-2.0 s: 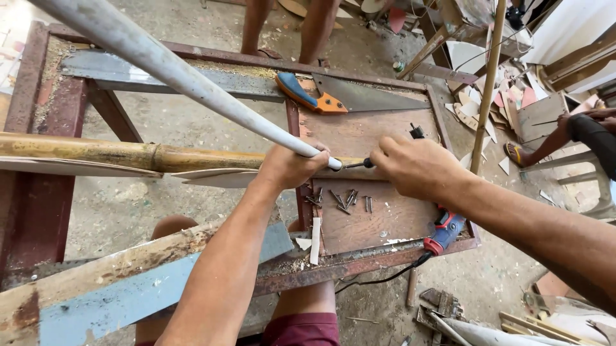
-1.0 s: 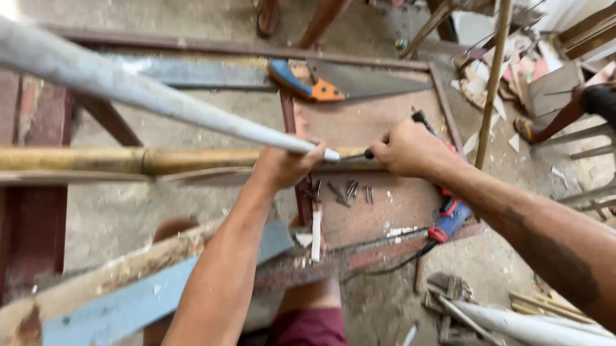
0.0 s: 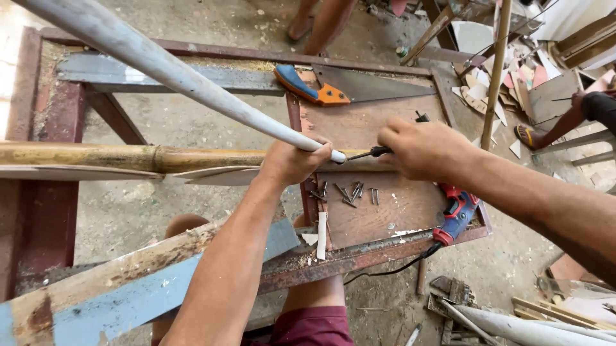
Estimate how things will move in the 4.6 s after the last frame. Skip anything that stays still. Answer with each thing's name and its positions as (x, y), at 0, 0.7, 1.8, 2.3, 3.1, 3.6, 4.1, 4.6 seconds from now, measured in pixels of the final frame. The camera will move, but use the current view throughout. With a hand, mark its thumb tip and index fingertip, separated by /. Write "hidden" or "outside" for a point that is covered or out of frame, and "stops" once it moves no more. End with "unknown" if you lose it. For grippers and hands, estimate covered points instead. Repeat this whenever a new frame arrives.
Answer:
black-handled screwdriver: (376, 152) (377, 151) (361, 152) (370, 156) (365, 158) (371, 152) (363, 153) (356, 154)
curved white plastic pipe: (183, 79) (171, 75) (181, 86) (201, 74) (195, 70) (201, 74) (197, 89) (216, 74)
right hand: (381, 160)/(383, 142) (387, 160)/(385, 141) (368, 154)/(385, 152) (381, 158)/(383, 143) (375, 155)/(382, 148) (369, 152)/(386, 151) (366, 161)/(385, 158) (371, 144)/(381, 150)

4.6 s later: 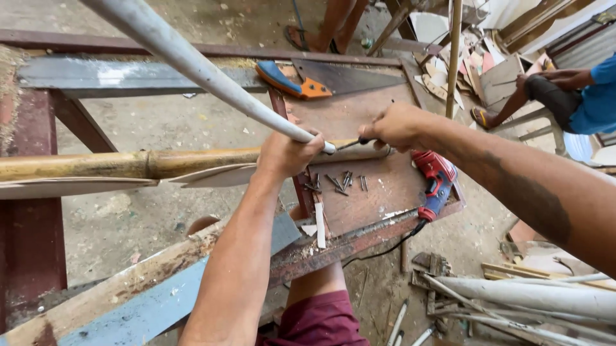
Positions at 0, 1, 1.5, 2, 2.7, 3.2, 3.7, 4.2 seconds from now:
black-handled screwdriver: (363, 140) (360, 138) (376, 137) (353, 197) (357, 184) (360, 175) stops
bamboo pole with plywood leaves: (146, 165) (147, 164) (149, 159) (164, 163) outside (61, 167) (53, 203) (94, 199)
curved white plastic pipe: (202, 72) (207, 79) (184, 72) (180, 102) outside (132, 1) (21, 87) (253, 23)
left hand: (321, 146)/(321, 150) (320, 140)/(322, 146) (315, 138)/(318, 147) (321, 146)/(322, 146) (248, 153)/(240, 140) (151, 179)/(105, 196) (144, 184)/(85, 210) (201, 184)/(130, 206)
right hand: (362, 132)/(370, 137) (368, 128)/(373, 137) (397, 140)/(391, 150) (371, 203)/(369, 190) (307, 165)/(323, 143) (319, 158)/(343, 138) (338, 191)/(363, 170) (385, 178)/(414, 141)

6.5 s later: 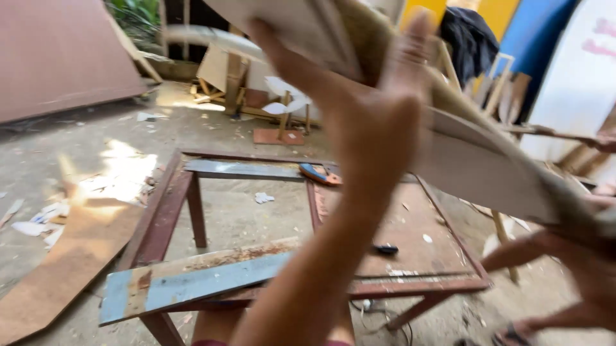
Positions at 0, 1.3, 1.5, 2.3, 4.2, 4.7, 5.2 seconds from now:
bamboo pole with plywood leaves: (385, 53) (340, 48) (373, 33) (426, 58) (361, 99) (369, 83) (400, 59)
curved white plastic pipe: hidden (208, 167) (220, 157) (260, 83) (331, 212) (360, 206) (330, 153)
left hand: (426, 25)/(251, 17) (322, 82)/(303, 60) (278, 139)/(275, 111) (232, 38)/(217, 29) unknown

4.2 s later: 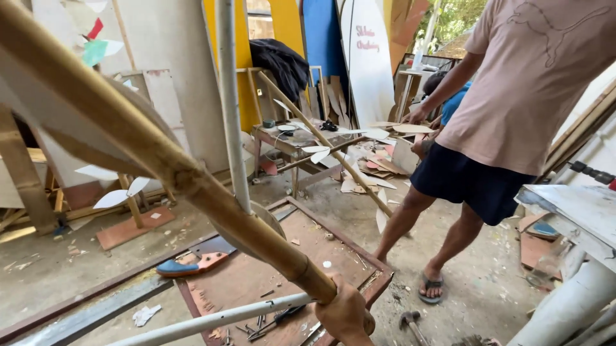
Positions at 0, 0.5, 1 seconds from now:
bamboo pole with plywood leaves: (178, 178) (175, 161) (195, 126)
curved white plastic pipe: (207, 324) (235, 298) (165, 263)
right hand: (320, 297)/(325, 290) (324, 283)/(327, 269) (340, 273)/(346, 266)

